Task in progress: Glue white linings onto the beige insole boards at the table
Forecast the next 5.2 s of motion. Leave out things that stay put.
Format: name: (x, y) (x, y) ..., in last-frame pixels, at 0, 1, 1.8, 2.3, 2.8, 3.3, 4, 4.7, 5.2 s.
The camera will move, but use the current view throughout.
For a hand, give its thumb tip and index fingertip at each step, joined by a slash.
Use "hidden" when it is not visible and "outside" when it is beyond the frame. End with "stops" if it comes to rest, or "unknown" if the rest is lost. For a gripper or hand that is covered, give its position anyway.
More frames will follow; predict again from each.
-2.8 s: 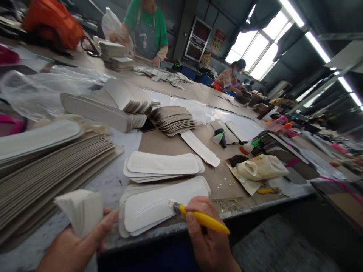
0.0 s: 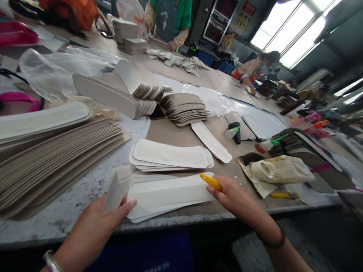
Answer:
yellow-handled glue brush: (214, 184) (220, 183) (223, 193) (227, 198) (228, 204) (222, 156) (181, 193) (232, 195) (177, 218)
bundle of white lining strips: (116, 198) (108, 202) (82, 221) (83, 210) (90, 210) (97, 182) (120, 204) (113, 202) (110, 202)
rounded insole board: (170, 196) (169, 197) (164, 202) (166, 196) (168, 199) (176, 158) (173, 160) stops
white lining strip: (170, 195) (167, 196) (164, 201) (166, 196) (167, 199) (176, 158) stops
left hand: (135, 200)/(123, 210) (135, 200)/(122, 207) (118, 206)/(109, 215) (121, 194)/(111, 195) (125, 195)/(121, 188) (124, 160)/(122, 172) (139, 206)/(132, 215) (134, 206)/(129, 211) (132, 205)/(128, 212)
right hand: (209, 186)/(208, 187) (217, 183)/(217, 186) (207, 188)/(212, 196) (209, 191)/(215, 202) (214, 192)/(216, 203) (210, 153)/(217, 163) (188, 184)/(175, 190) (220, 186)/(217, 186) (173, 215)/(168, 216)

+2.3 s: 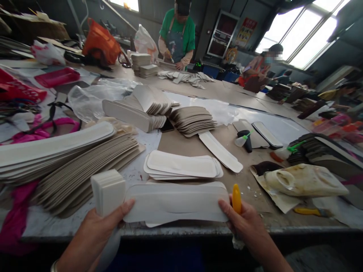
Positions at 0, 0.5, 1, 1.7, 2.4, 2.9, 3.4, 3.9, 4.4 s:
yellow-handled glue brush: (237, 208) (237, 214) (230, 165) (189, 200) (240, 204) (186, 222) (185, 207) (228, 203) (221, 206)
bundle of white lining strips: (109, 210) (114, 210) (120, 186) (137, 208) (130, 207) stops
rounded insole board: (176, 202) (177, 205) (185, 167) stops
white lining strip: (176, 202) (177, 205) (185, 168) stops
left hand: (138, 198)/(130, 199) (141, 199)/(137, 193) (140, 168)/(138, 179) (152, 211)/(146, 220) (148, 211)/(143, 217) (146, 210)/(142, 218) (147, 210)/(142, 225) (146, 210)/(139, 227) (148, 209)/(139, 230)
right hand: (218, 200)/(225, 212) (222, 201)/(225, 213) (218, 162)/(225, 172) (195, 191)/(184, 197) (228, 195)/(225, 195) (182, 219)/(177, 220) (183, 200)/(180, 206) (219, 196)/(216, 196) (207, 197)/(205, 200)

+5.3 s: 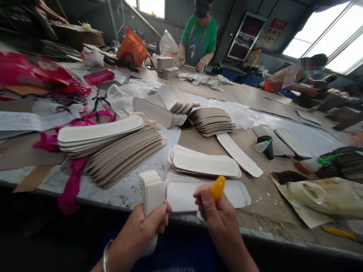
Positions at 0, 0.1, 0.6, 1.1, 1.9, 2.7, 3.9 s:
yellow-handled glue brush: (213, 196) (194, 197) (195, 202) (213, 205) (181, 186) (218, 195) (257, 199)
bundle of white lining strips: (152, 206) (157, 211) (161, 219) (172, 221) (156, 192) (153, 193) (150, 195)
white lining strip: hidden hidden hidden (189, 233) (200, 195) (200, 198) (198, 199)
left hand: (169, 201)/(168, 214) (179, 206)/(176, 228) (184, 215)/(180, 214) (194, 225)/(191, 220) (174, 192)/(167, 200) (170, 192)/(161, 197) (168, 198)/(158, 198)
right hand: (203, 190)/(197, 197) (180, 197)/(180, 201) (179, 197)/(182, 205) (198, 200)/(199, 207) (180, 190)/(181, 193) (216, 197)/(218, 202) (247, 195)/(246, 200)

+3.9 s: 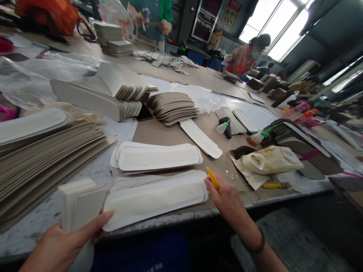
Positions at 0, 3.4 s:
yellow-handled glue brush: (214, 181) (217, 198)
bundle of white lining strips: (81, 219) (83, 240)
rounded insole board: (154, 202) (150, 215)
white lining strip: (154, 201) (160, 207)
left hand: (113, 213)/(100, 216) (102, 218)/(106, 230)
right hand: (206, 180)/(206, 185) (201, 188)/(201, 192)

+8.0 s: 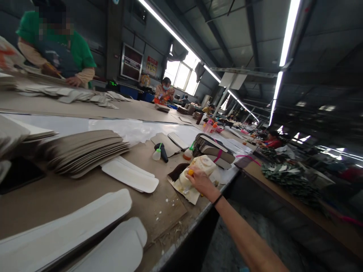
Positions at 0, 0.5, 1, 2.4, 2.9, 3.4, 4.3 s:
yellow-handled glue brush: (190, 173) (203, 169) (139, 236) outside (139, 241) (122, 262) hidden
right hand: (188, 174)/(188, 173) (200, 167)/(199, 172) (133, 225)/(141, 225) outside (130, 239)/(134, 240) (110, 260)/(115, 263) unknown

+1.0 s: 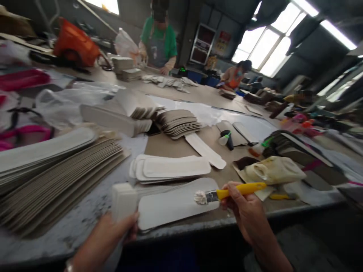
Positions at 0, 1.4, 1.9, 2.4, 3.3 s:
yellow-handled glue brush: (230, 193) (192, 202) (225, 197) (217, 201) (159, 220)
bundle of white lining strips: hidden (119, 216) (118, 216) (118, 217) (113, 252)
right hand: (230, 183)/(227, 187) (186, 195)/(189, 200) (219, 191)/(219, 194) (210, 195)/(210, 199) (138, 222)/(150, 225)

